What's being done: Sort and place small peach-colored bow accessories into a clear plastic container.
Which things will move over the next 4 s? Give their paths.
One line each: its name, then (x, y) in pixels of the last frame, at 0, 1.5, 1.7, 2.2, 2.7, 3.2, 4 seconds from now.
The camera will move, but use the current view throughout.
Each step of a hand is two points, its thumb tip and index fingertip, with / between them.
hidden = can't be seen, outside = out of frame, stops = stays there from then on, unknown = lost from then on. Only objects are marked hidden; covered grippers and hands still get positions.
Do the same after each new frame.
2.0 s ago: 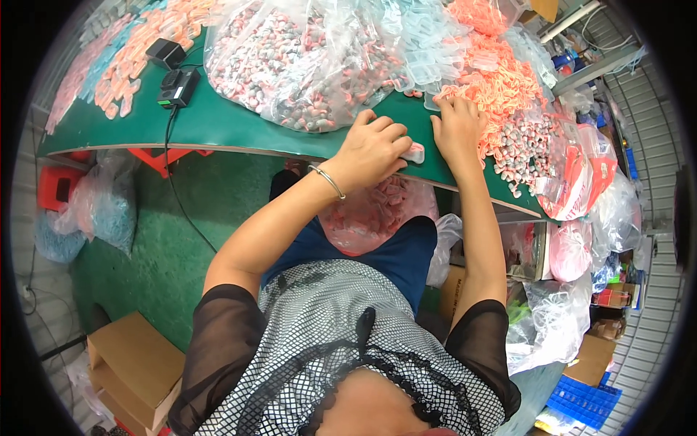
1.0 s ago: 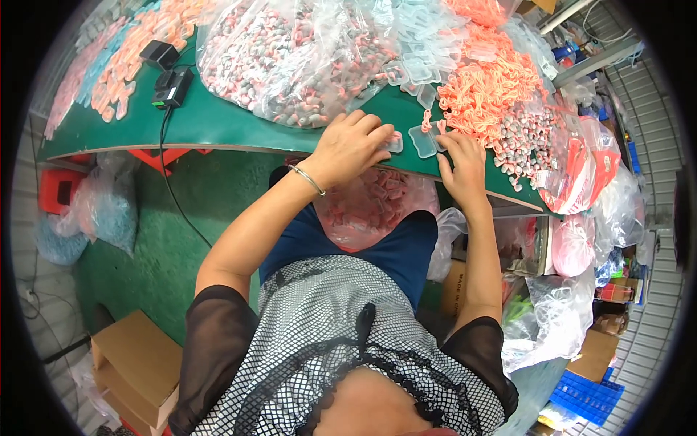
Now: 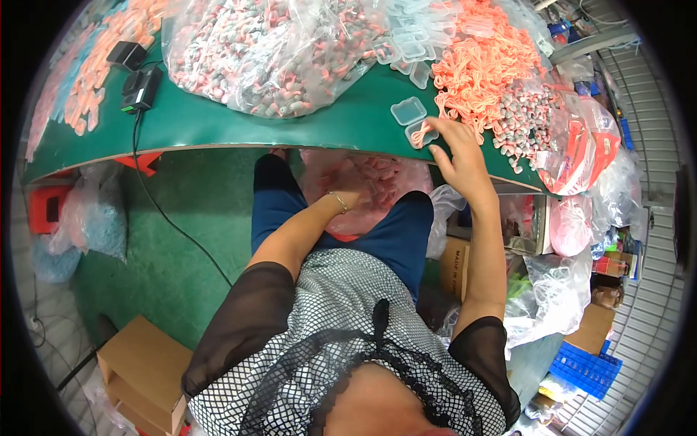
small gray and pink earplugs: hidden hidden hidden hidden hidden (371, 110) (398, 127)
small gray and pink clip: hidden hidden hidden (497, 135) (491, 140) (483, 139) (480, 149)
left hand: (370, 202)/(367, 194) (347, 77)/(348, 72) (350, 78)/(351, 75) (368, 104)/(368, 99) (373, 105)/(376, 98) (367, 112)/(373, 106) (394, 129)/(394, 123)
right hand: (432, 146)/(434, 120) (410, 128)/(418, 119) (432, 132)/(436, 123) (496, 145)/(498, 139) (493, 147)/(497, 141) (482, 146)/(485, 141) (481, 151)/(485, 144)

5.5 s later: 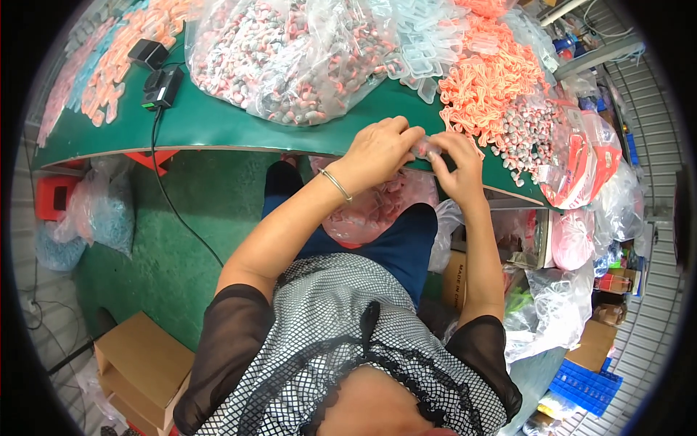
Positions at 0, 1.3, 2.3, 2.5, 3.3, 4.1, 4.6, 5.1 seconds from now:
clear plastic hinged case: hidden (417, 123) (414, 128) (414, 128) (414, 128) (414, 129) (414, 140) (415, 140)
peach bow-shaped cord bundle: hidden hidden hidden hidden hidden (448, 116) (418, 138) (413, 140)
small gray and pink earplugs: hidden hidden hidden hidden (399, 135) (408, 136) (406, 146) (407, 149)
small gray and pink clip: hidden hidden (495, 147) (496, 150) (498, 160) (421, 139) (420, 151) (421, 153)
left hand: (413, 154)/(420, 135) (399, 209)/(402, 202) (372, 86)/(373, 82) (382, 111)/(381, 106) (400, 135)/(397, 128) (407, 146)/(405, 123) (403, 158)/(404, 132) (404, 157)/(409, 129)
right hand: (432, 153)/(435, 140) (405, 139)/(414, 136) (496, 145)/(498, 140) (484, 149)/(488, 143) (500, 162)/(505, 159) (450, 130)/(454, 123) (434, 144)/(434, 138) (430, 128)/(429, 116)

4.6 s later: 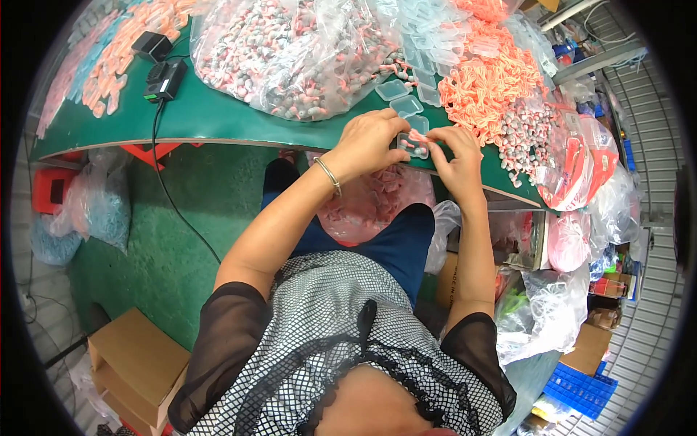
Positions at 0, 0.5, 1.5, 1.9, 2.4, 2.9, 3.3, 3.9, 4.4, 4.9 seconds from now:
clear plastic hinged case: (414, 138) (415, 139) (416, 143) (411, 171) hidden hidden hidden hidden hidden hidden
clear plastic hinged case: (400, 97) (400, 97) (400, 97) (400, 101) (417, 129) (422, 133) (426, 132) (426, 132) (425, 130) (424, 136)
peach bow-shaped cord bundle: (418, 137) (413, 139) (413, 157) (413, 166) hidden hidden hidden hidden hidden hidden
small gray and pink earplugs: hidden hidden hidden hidden hidden hidden (394, 105) (416, 137) stops
small gray and pink clip: hidden hidden hidden hidden hidden hidden (509, 148) (490, 147) (426, 143) (425, 147)
left hand: (403, 156)/(405, 131) (403, 156)/(409, 128) (406, 150)/(401, 139) (394, 178)/(397, 166) (384, 211)/(389, 202) (405, 89)/(402, 82) (388, 105)/(390, 97) (413, 135)/(415, 131) (412, 143)/(416, 124) (403, 151)/(413, 128)
right hand: (434, 143)/(434, 138) (430, 128)/(429, 116) (419, 151)/(421, 136) (397, 122)/(399, 101) (411, 152)/(423, 144) (438, 157)/(441, 149) (506, 148)/(510, 144) (487, 150)/(491, 145) (429, 145)/(434, 136) (458, 149)/(465, 145)

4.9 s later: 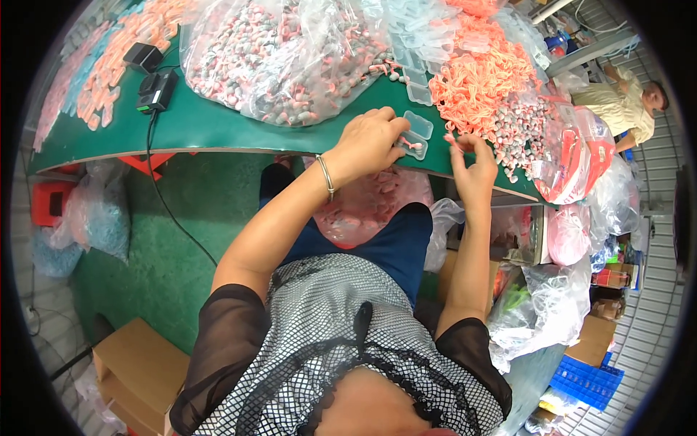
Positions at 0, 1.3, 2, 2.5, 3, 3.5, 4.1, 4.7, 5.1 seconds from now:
clear plastic hinged case: (415, 135) (416, 143) (397, 203) hidden hidden hidden hidden hidden hidden
clear plastic hinged case: (418, 87) (418, 87) (420, 94) (416, 131) (416, 131) (414, 128) (415, 131) stops
peach bow-shaped cord bundle: (452, 135) (415, 138) hidden hidden hidden hidden hidden hidden hidden
peach bow-shaped cord bundle: hidden hidden hidden hidden hidden hidden (448, 119) (413, 138) (418, 138)
small gray and pink clip: hidden hidden hidden hidden (479, 149) (420, 137) (418, 141) (420, 145) (422, 148)
left hand: (395, 151)/(404, 127) (407, 144)/(412, 126) (393, 208)/(385, 201) (415, 162)/(415, 155) (398, 84)/(400, 80) (414, 141)/(406, 136) (409, 151)/(408, 129) stops
right hand: (450, 146)/(457, 141) (419, 154)/(425, 137) (424, 114)/(426, 109) (454, 152)/(457, 144) (477, 152)/(479, 148) (422, 141)/(427, 142) (452, 124)/(455, 117) (424, 142)/(424, 137) (433, 122)/(429, 112)

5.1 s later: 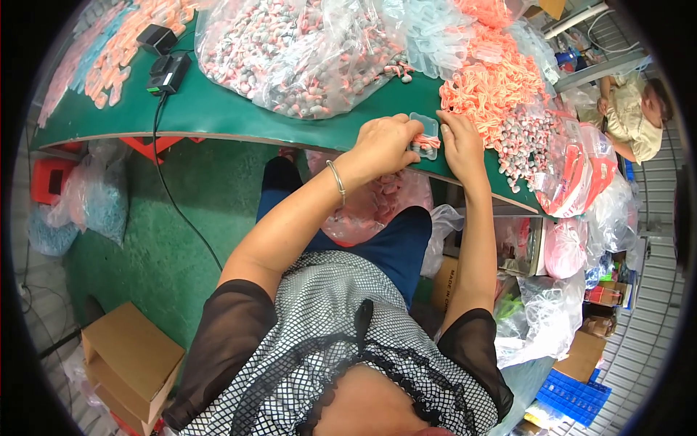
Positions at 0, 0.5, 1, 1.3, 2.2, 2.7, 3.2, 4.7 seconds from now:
clear plastic hinged case: (425, 136) (428, 145) (424, 143) (411, 165) hidden hidden hidden hidden
left hand: (414, 159)/(415, 135) (418, 152)/(421, 130) (418, 145)/(410, 137) (405, 176)/(398, 162) (347, 218)/(351, 211) (393, 103)/(401, 94) (404, 88)/(403, 87) (413, 72)/(413, 71)
right hand: (442, 127)/(438, 117) (431, 155)/(437, 138) (422, 150)/(423, 137) (425, 91)/(425, 79) (405, 134)/(415, 134) (399, 137)/(414, 134) (409, 134)/(418, 128) (434, 119)/(439, 114)

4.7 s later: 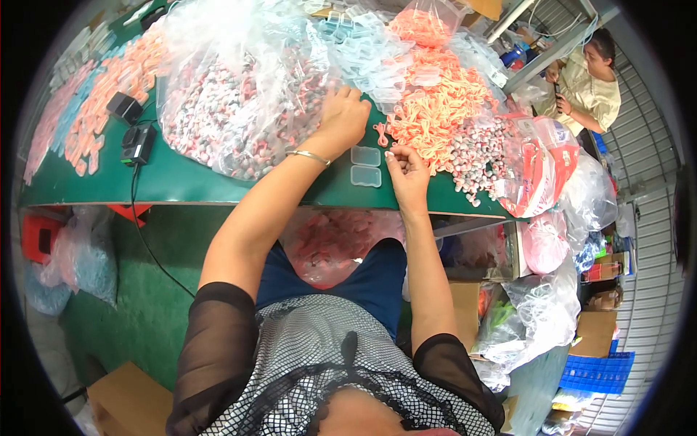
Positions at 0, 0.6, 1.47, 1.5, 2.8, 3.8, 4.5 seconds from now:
clear plastic hinged case: (366, 166) (366, 166) (365, 164) (367, 164) (371, 172) (375, 176) (368, 180)
peach bow-shaped cord bundle: hidden hidden (410, 162) (410, 162) (371, 178) (375, 177) hidden
small gray and pink clip: (390, 154) (393, 157) (372, 177) (373, 177) (377, 187) (379, 189) hidden
left hand: (360, 114)/(359, 112) (344, 164)/(344, 160) (363, 175)/(359, 160) (364, 177)/(361, 160) unknown
right hand: (385, 156)/(390, 149) (390, 158)/(394, 152) (395, 173)/(396, 168) (411, 170)/(411, 164) (383, 179)/(380, 172) (386, 173)/(391, 164) (376, 175)/(372, 163)

